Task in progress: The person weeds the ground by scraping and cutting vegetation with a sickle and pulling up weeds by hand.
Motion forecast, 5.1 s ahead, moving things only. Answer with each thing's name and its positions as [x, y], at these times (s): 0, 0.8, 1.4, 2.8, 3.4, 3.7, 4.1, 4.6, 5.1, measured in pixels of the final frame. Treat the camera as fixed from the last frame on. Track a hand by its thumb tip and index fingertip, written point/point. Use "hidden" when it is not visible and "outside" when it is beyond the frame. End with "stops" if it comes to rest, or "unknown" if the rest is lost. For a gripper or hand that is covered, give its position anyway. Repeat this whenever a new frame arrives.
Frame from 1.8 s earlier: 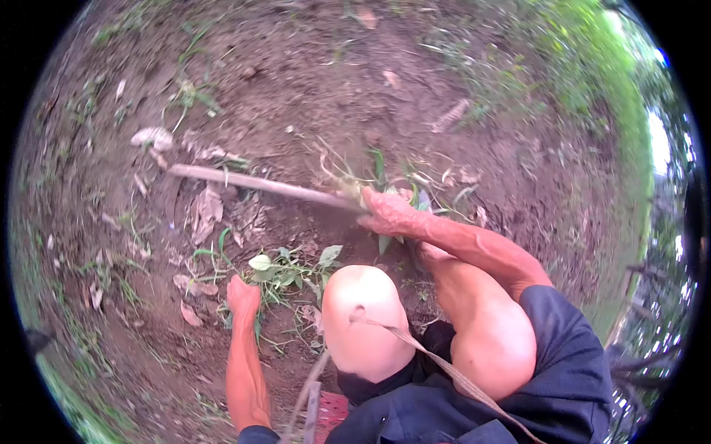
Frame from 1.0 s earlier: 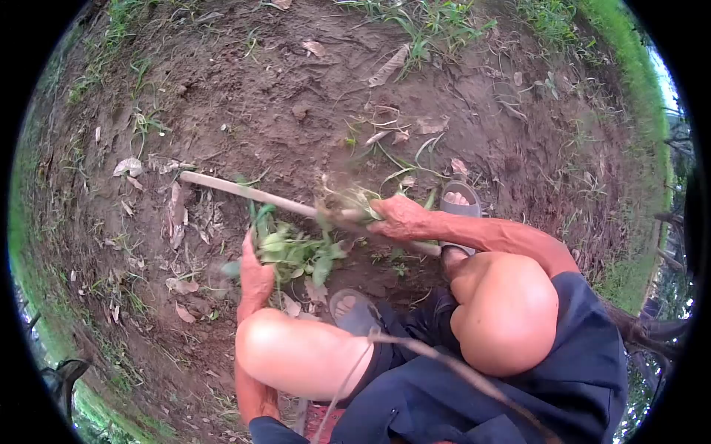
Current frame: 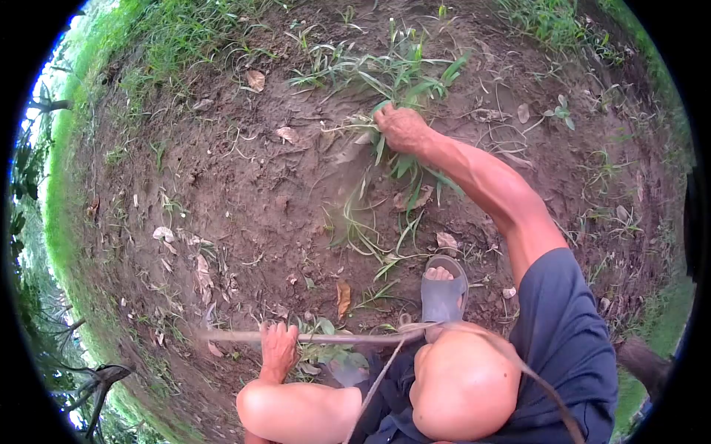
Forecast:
long wooden-handled sickle: [311, 337] [328, 321] [355, 304] [427, 249] [424, 238] [418, 243] [434, 228] [498, 134] [518, 96]
bunch of grassy weeds: [394, 144] [456, 146] [534, 153] [580, 201] [606, 177] [592, 181] [594, 215] [564, 249] [438, 382]
bunch of broad-leaved weeds and grass: [317, 344] [331, 345] [338, 318] [413, 236] [411, 237] [403, 247] [420, 244] [464, 163] [497, 109]
left hand: [292, 342]/[291, 334] [297, 350]/[293, 339] [333, 345]/[329, 326] [389, 233]/[398, 220] [388, 227]/[394, 214] [377, 236]/[379, 219] [404, 213]/[391, 207] [458, 124]/[458, 112] [486, 73]/[487, 64]
right hand: [386, 126]/[380, 114] [448, 124]/[449, 121] [521, 154]/[523, 137] [578, 214]/[583, 209] [590, 176]/[592, 172] [576, 183]/[579, 174] [585, 219]/[584, 220] [546, 277]/[561, 261] [459, 378]/[460, 376]

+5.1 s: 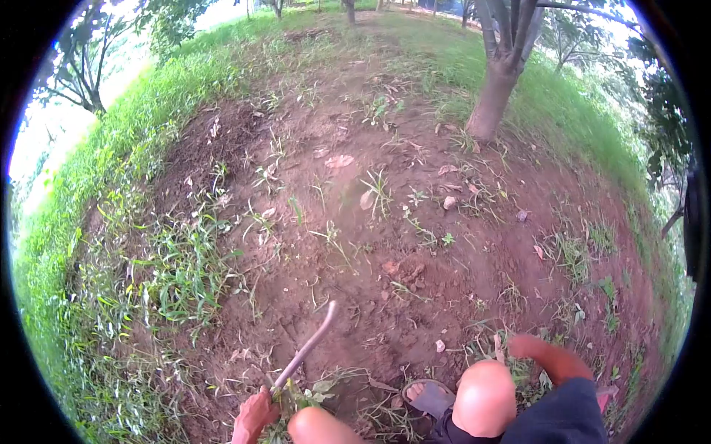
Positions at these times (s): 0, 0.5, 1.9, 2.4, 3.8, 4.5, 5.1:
long wooden-handled sickle: [286, 375] [353, 362] [401, 275] [390, 280] [340, 245] [324, 243] [297, 251]
bunch of grassy weeds: [517, 364] [535, 414] hidden hidden hidden hidden hidden
bunch of broad-leaved weeds and grass: [300, 397] [368, 365] [306, 378] [317, 412] [308, 325] [357, 330] [299, 299]
left hand: [275, 406]/[265, 398] [341, 376]/[351, 353] [304, 414]/[290, 417] [320, 430]/[305, 433] [364, 345]/[346, 351] [347, 356]/[342, 349] [272, 308]/[269, 288]
right hand: [512, 355]/[511, 350] [441, 360]/[439, 334] [440, 320]/[451, 318] [424, 322]/[434, 329] [393, 277]/[398, 271] [368, 282]/[374, 282] [349, 286]/[356, 285]

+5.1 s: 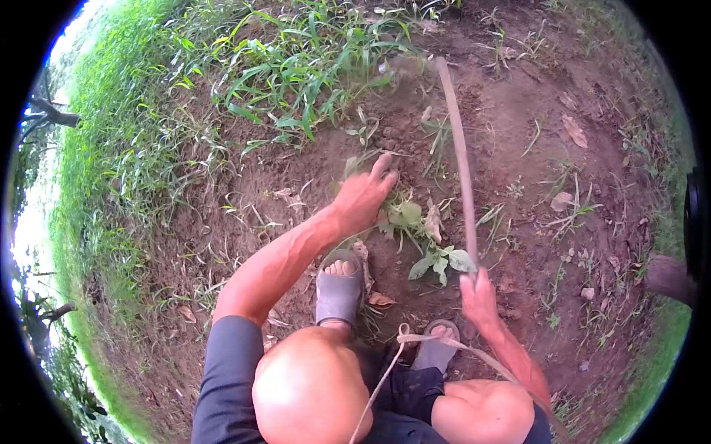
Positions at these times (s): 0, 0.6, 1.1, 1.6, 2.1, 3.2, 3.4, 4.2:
long wooden-handled sickle: [464, 172] [425, 171] [459, 183] [451, 185] [399, 107] [408, 107] [371, 55] [353, 77]
bunch of broad-leaved weeds and grass: [409, 222] [339, 165] [364, 255] [342, 153] [339, 136] [310, 163] [307, 159] [306, 154]
left hand: [372, 198]/[392, 175] [307, 138]/[310, 112] [329, 243]/[340, 233] [315, 108]/[330, 86] [296, 97]/[294, 99] [259, 167]/[257, 156] stops
right hand: [466, 276]/[471, 278] [437, 282]/[446, 279] [467, 295]/[477, 295] [465, 293]/[476, 296] [414, 189]/[422, 186] [430, 206]/[445, 208] [372, 103]/[381, 108] [370, 134]/[381, 136]

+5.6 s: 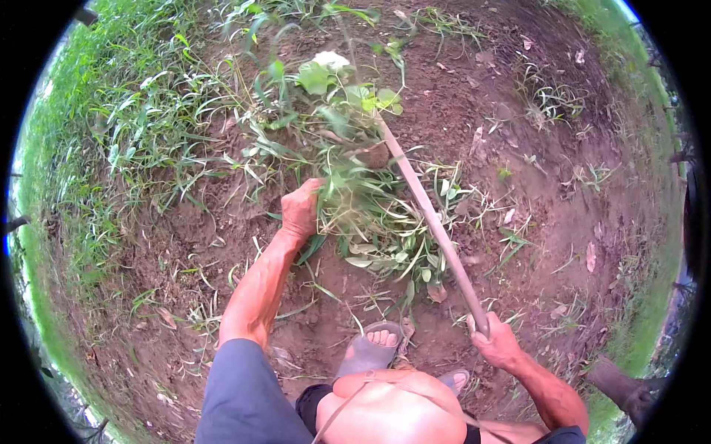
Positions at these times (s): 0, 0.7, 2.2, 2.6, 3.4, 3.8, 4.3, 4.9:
long wooden-handled sickle: [435, 225] [469, 263] [410, 168] [407, 184] [458, 244] [540, 299] [507, 309] [478, 316]
bunch of broad-leaved weeds and grass: [367, 211] [366, 190] [315, 258] [315, 257] [302, 255] [357, 206] [397, 260] [372, 227]
left hand: [327, 196]/[326, 182] [348, 161]/[363, 127] [283, 306]/[274, 306] [284, 303]/[279, 303] [266, 281]/[270, 273] [404, 195]/[392, 158] [402, 324]/[412, 324] [349, 281]/[346, 273]
right hand: [476, 331]/[483, 321] [489, 373]/[499, 365] [434, 264]/[439, 253] [439, 276]/[443, 264] [486, 357]/[493, 347] [514, 387]/[520, 381] [477, 398]/[482, 394] [471, 406]/[478, 399]

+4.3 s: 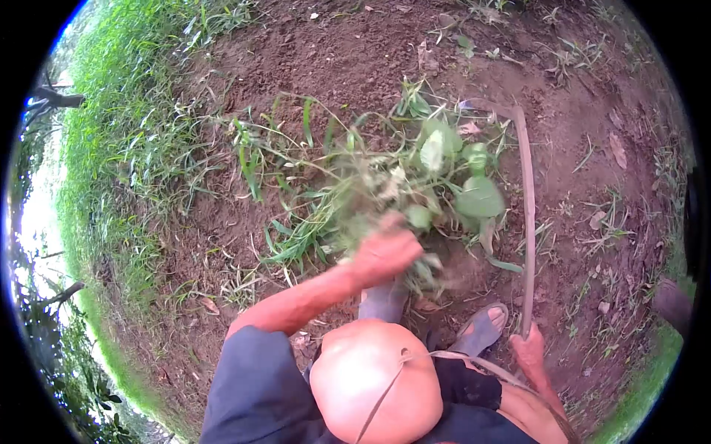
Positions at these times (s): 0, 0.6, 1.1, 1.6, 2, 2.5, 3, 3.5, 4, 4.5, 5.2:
long wooden-handled sickle: [530, 222] [496, 234] [592, 334] [550, 340] [517, 299] [570, 293] [589, 272] [594, 258] [579, 205] [606, 167] [553, 168]
bunch of broad-leaved weeds and grass: [394, 194] [368, 173] [391, 96] [403, 100] stops
left hand: [399, 252]/[410, 250] [342, 222]/[341, 216] [404, 162]/[389, 138] [421, 250]/[431, 223] [416, 250]/[416, 223] [435, 276]/[432, 249] [483, 370]/[481, 346] [505, 343]/[507, 316] [513, 262]/[519, 242] [515, 193]/[529, 173] [513, 191]/[525, 172]
right hand: [517, 336]/[523, 330] [509, 346]/[518, 337] [539, 361]/[537, 365] [491, 388]/[491, 392] [479, 391]/[481, 395] [526, 343]/[529, 343] [556, 309]/[555, 308] [558, 325]/[558, 322] [552, 300]/[557, 297] [583, 220]/[587, 223] [545, 270]/[547, 263]

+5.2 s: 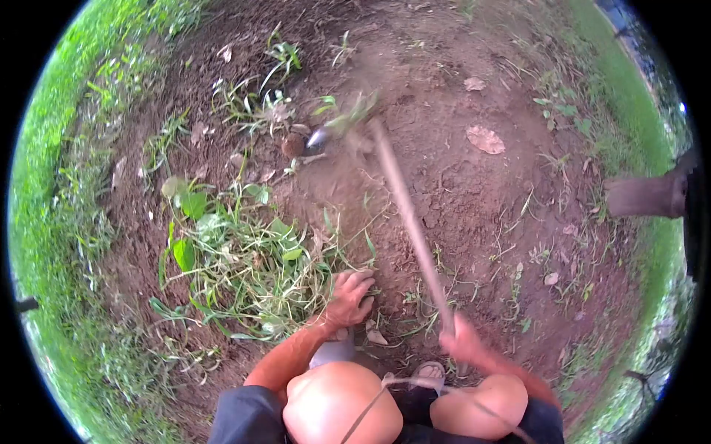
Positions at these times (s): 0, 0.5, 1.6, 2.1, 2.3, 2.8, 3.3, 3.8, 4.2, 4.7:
long wooden-handled sickle: [413, 230] [411, 148] [405, 135] [407, 192] [352, 137] [285, 126] [253, 172] [278, 118] [507, 157] [446, 241]
left hand: [370, 300]/[373, 279] [368, 299]/[370, 284] [366, 299]/[366, 288] [365, 296]/[363, 290] [366, 297]/[363, 290] [366, 299]/[364, 289] [364, 298]/[361, 289] [361, 296]/[357, 293] [362, 295]/[360, 291] [365, 296]/[368, 292]
right hand: [442, 336]/[448, 320] [407, 228]/[416, 223] [423, 245]/[433, 241] [449, 309]/[454, 300] [385, 236]/[392, 228] [339, 217]/[347, 196] [337, 247]/[347, 225] [363, 182]/[361, 153] [521, 257]/[532, 249] [471, 354]/[471, 342]

